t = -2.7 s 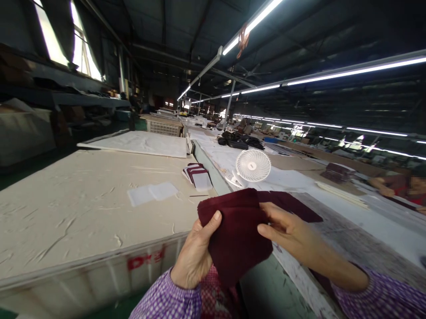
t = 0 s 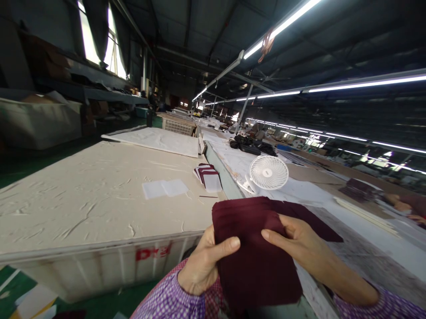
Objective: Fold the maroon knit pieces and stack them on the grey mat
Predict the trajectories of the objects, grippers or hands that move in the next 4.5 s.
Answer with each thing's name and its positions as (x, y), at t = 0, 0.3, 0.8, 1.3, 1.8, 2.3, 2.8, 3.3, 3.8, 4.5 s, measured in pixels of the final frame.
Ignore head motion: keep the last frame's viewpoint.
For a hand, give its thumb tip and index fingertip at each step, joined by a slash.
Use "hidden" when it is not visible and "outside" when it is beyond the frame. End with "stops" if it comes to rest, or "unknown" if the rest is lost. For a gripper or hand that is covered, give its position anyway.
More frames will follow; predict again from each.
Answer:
stack of maroon knit pieces: (256, 251) (249, 249) (251, 252) (248, 248) (247, 246) (243, 245) (243, 246) (246, 257) (239, 247) (242, 246)
left hand: (242, 239)/(242, 224) (235, 227)/(240, 220) (238, 232)/(242, 223) (237, 232)/(240, 220) (238, 232)/(241, 223) (234, 230)/(237, 221) (233, 226)/(238, 220) (244, 242)/(252, 234) (228, 227)/(233, 218) (231, 226)/(236, 219)
right hand: (259, 229)/(261, 236) (262, 227)/(258, 209) (256, 222)/(261, 227) (257, 222)/(255, 212) (253, 216)/(256, 219) (253, 221)/(250, 215) unknown

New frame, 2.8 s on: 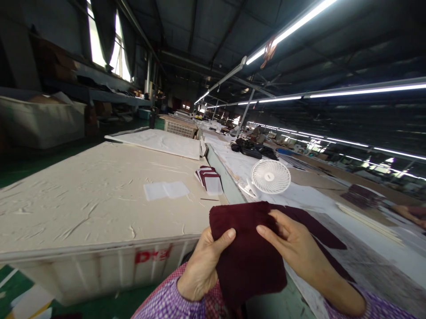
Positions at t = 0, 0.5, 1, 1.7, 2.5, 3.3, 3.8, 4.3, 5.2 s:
stack of maroon knit pieces: (247, 251) (251, 263) (243, 252) (247, 251) (243, 251) (234, 239) (236, 245) (246, 253) (238, 245)
left hand: (237, 231)/(242, 224) (248, 248)/(256, 239) (233, 231)/(237, 222) (236, 231)/(240, 223) (238, 235)/(246, 228) (220, 217)/(223, 213) (228, 221)/(232, 216) (236, 231)/(243, 223) (204, 208)/(221, 204)

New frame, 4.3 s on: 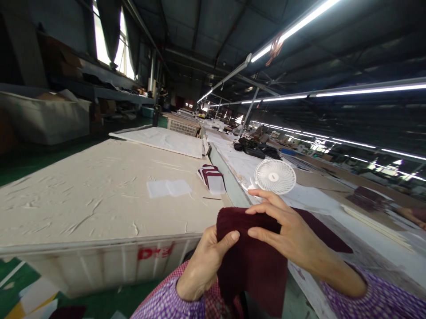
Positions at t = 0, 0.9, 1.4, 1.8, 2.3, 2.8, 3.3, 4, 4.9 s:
stack of maroon knit pieces: (252, 254) (243, 246) (246, 251) (247, 248) (242, 251) (244, 251) (238, 244) (241, 247) (242, 237)
left hand: (241, 231)/(248, 224) (209, 207)/(225, 204) (208, 208)/(221, 204) (222, 228)/(229, 211) (236, 229)/(241, 219) (233, 228)/(238, 219) (225, 222)/(228, 215) (210, 211)/(223, 209) (228, 233)/(232, 212)
right hand: (249, 226)/(248, 216) (246, 233)/(246, 239) (246, 233)/(253, 248) (248, 229)/(247, 236) (252, 220)/(248, 208) (246, 224)/(245, 211) (246, 227)/(236, 221) (246, 231)/(243, 227) (249, 221)/(251, 225)

